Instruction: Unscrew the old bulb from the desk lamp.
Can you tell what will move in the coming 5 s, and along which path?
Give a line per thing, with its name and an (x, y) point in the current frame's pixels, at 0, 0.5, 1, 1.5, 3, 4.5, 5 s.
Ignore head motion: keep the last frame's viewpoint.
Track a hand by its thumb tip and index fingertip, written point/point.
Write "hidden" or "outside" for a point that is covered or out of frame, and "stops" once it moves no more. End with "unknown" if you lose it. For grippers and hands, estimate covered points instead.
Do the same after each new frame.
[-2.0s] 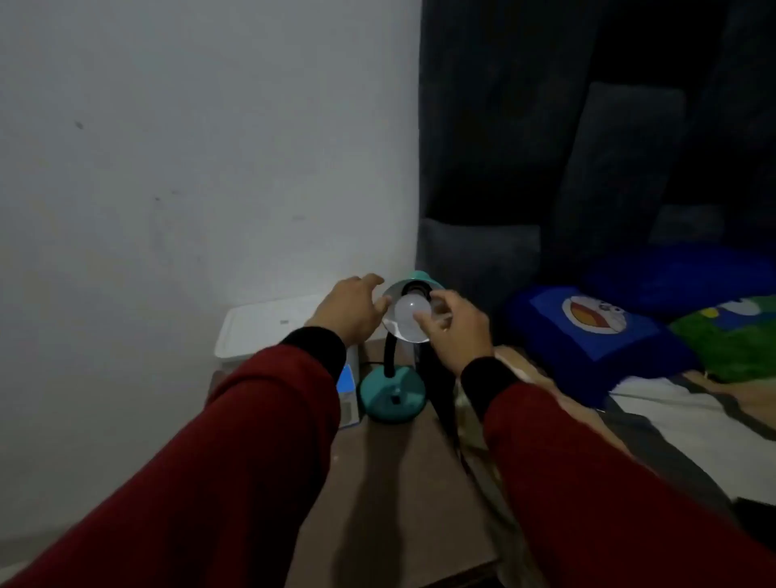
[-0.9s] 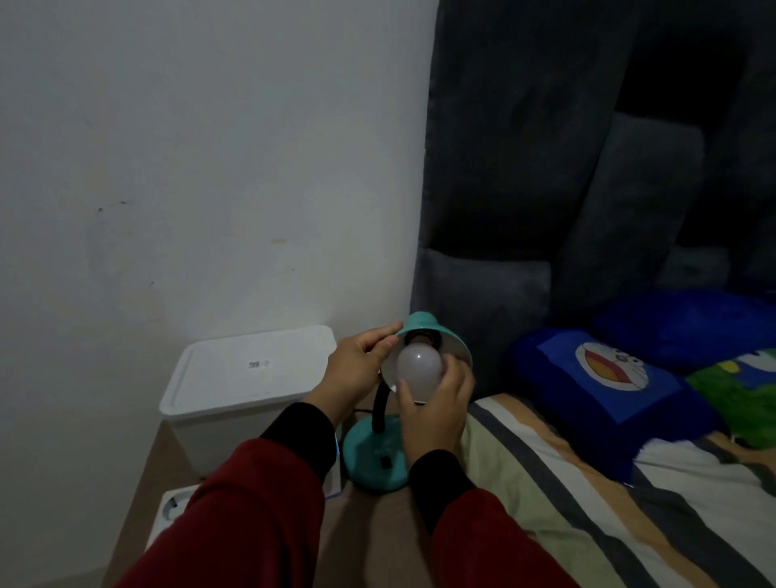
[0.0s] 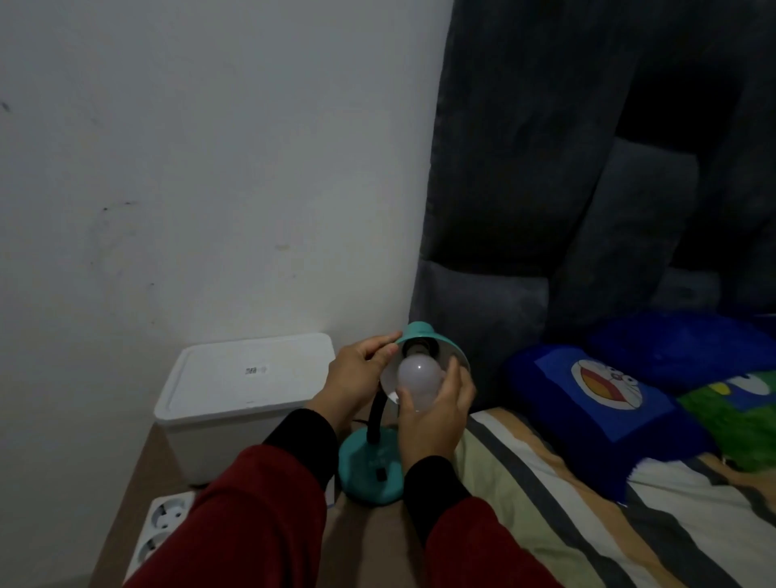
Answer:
white light bulb: (420, 375) (416, 373) (418, 374) (417, 377) (418, 373) (413, 417) (360, 497)
left hand: (393, 345)/(400, 332) (393, 345)/(400, 333) (395, 347)/(402, 335) (396, 346)/(403, 334) (396, 346)/(404, 334) (349, 395)/(339, 381) (296, 480)/(290, 453)
right hand: (401, 385)/(446, 352) (401, 392)/(430, 352) (405, 393)/(435, 352) (395, 391)/(432, 348) (404, 388)/(425, 344) (395, 440)/(418, 387) (358, 517)/(366, 467)

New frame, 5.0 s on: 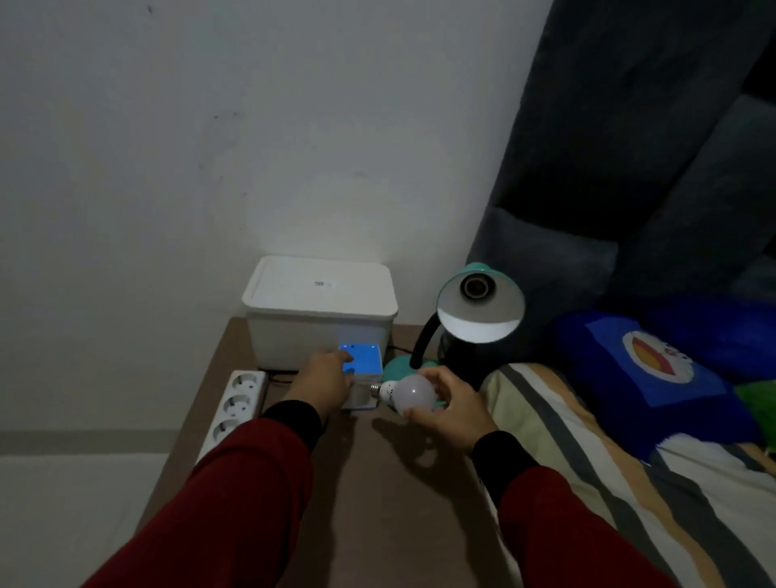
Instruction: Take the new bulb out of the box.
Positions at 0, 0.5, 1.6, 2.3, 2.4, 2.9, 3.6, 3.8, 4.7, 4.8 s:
white light bulb: (407, 394) (375, 422) (373, 434) stops
white light bulb: hidden hidden hidden (359, 358) (359, 358) (358, 359) (370, 341) (379, 331) (388, 326) (390, 329)
left hand: (352, 375)/(348, 355) (345, 376)/(343, 365) (344, 368)/(340, 351) (342, 369)/(342, 312) (346, 368)/(347, 308) (351, 368)/(346, 306) (351, 368)/(345, 305) (345, 370)/(348, 314) (352, 367)/(352, 354) (349, 368)/(350, 357)
right hand: (403, 410)/(413, 375) (376, 438)/(379, 406) (370, 387)/(378, 352) (380, 349)/(387, 326) (375, 353)/(380, 336) (348, 370)/(364, 346) (368, 344)/(377, 311) (390, 328)/(385, 305) (395, 324)/(397, 304) (387, 329)/(397, 306)

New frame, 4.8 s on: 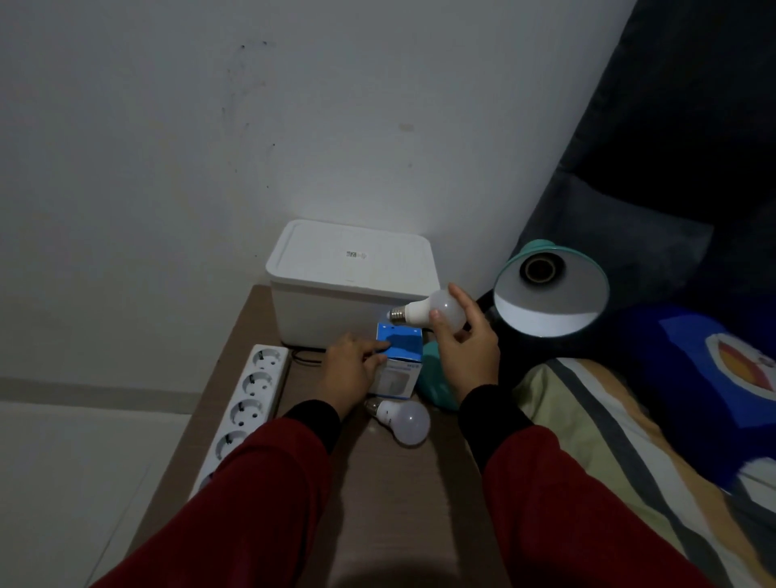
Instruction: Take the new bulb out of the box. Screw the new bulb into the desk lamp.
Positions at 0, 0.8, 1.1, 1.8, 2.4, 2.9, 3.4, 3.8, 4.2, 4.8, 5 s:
white light bulb: (436, 313) (556, 317) (544, 299) (546, 295) (535, 297) (548, 294) (560, 297) stops
small blue and white bulb carton: (396, 358) (399, 324) stops
left hand: (382, 353)/(384, 340) (529, 258)/(538, 237) (528, 257)/(543, 240) (530, 254)/(545, 239) (530, 255)/(546, 239) (529, 256)/(544, 241) (533, 258)/(546, 242) stops
right hand: (432, 313)/(444, 286) (522, 312)/(579, 311) (522, 291)/(571, 294) (519, 298)/(574, 268) (511, 296)/(562, 276) (522, 296)/(572, 273) (536, 290)/(594, 274) (527, 299)/(595, 282) (538, 292)/(585, 294) (547, 285)/(585, 299) (544, 286)/(585, 287)

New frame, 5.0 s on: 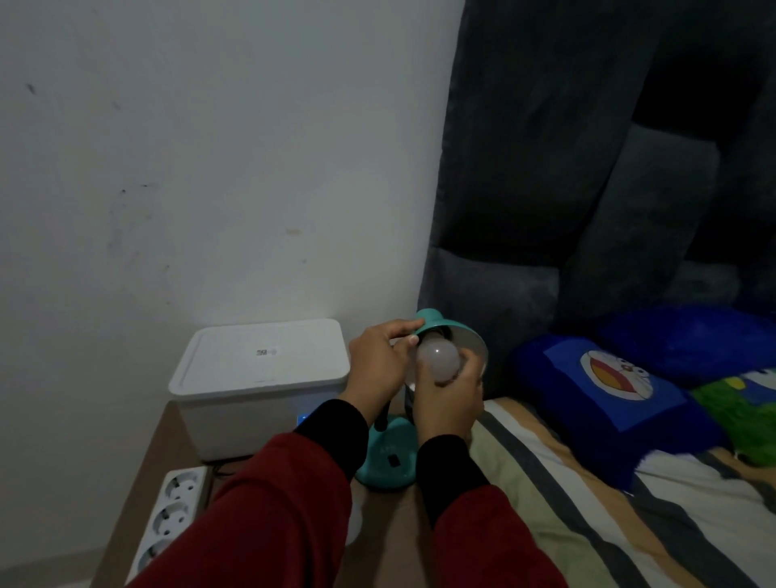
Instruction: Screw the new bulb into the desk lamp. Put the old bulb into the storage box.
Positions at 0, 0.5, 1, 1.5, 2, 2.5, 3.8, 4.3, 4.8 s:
white storage box lid: (262, 355) (262, 355) (262, 355) (262, 355) (262, 355) (262, 355) (265, 351) (262, 326) (255, 403)
left hand: (410, 334)/(419, 318) (410, 334)/(420, 317) (411, 335)/(419, 318) (412, 332)/(420, 316) (409, 335)/(414, 314) (329, 400)/(310, 386) (217, 392)/(212, 364) (211, 357)/(198, 334) (186, 476)/(160, 435)
right hand: (423, 353)/(458, 345) (418, 357)/(461, 341) (417, 356)/(468, 344) (419, 359)/(461, 335) (416, 372)/(468, 345) (422, 412)/(442, 399) (314, 382)/(319, 355) (305, 353)/(321, 330) (314, 464)/(337, 418)

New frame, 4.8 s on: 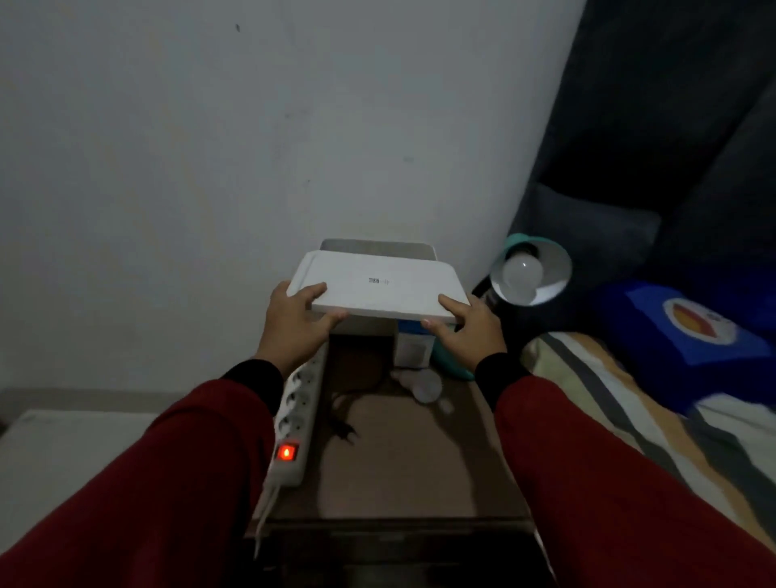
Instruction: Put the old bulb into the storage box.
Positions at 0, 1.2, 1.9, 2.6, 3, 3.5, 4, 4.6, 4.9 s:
white light bulb: (421, 384) (421, 384) (414, 384) (399, 253) (391, 268) stops
white storage box lid: (378, 284) (402, 452) stops
left hand: (343, 312)/(323, 287) (370, 464)/(346, 455) (345, 388)/(331, 376) (352, 272)/(326, 255) (359, 272)/(323, 248) (359, 271)/(325, 246) (346, 267)/(322, 251) (349, 352)/(332, 342) (370, 448)/(335, 432)
right hand: (424, 324)/(440, 301) (462, 484)/(481, 492) (407, 402)/(413, 366) (393, 259)/(397, 238) (390, 273)/(393, 255) (387, 286)/(394, 256) (412, 264)/(424, 257) (449, 354)/(466, 346) (455, 444)/(472, 419)

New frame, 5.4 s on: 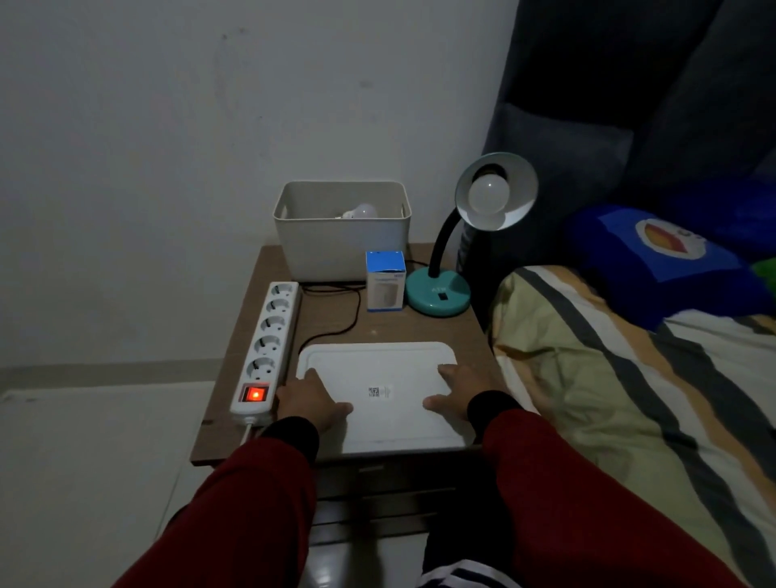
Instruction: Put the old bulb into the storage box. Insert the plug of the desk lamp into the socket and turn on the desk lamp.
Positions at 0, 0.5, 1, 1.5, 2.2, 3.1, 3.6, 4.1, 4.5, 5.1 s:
white storage box lid: (380, 395) (359, 309) (344, 211) (345, 205) stops
black lamp plug: hidden hidden (315, 369) (315, 369) (315, 369) (315, 369) (309, 369) (313, 335) (279, 320) (277, 311)
left hand: (350, 405)/(309, 380) (318, 307)/(282, 287) (308, 201)/(272, 187) (313, 193)/(286, 189) (302, 204)/(281, 209) (256, 291)/(240, 287) (280, 379)/(243, 345) (284, 359)/(248, 328) (278, 354)/(247, 325) (273, 355)/(255, 323)
right hand: (418, 400)/(442, 364) (400, 308)/(431, 280) (376, 200)/(405, 188) (374, 195)/(401, 192) (382, 201)/(401, 203) (315, 293)/(326, 273) (296, 373)/(311, 343) (307, 338)/(304, 310) (267, 322)/(269, 296) (270, 305)/(280, 299)

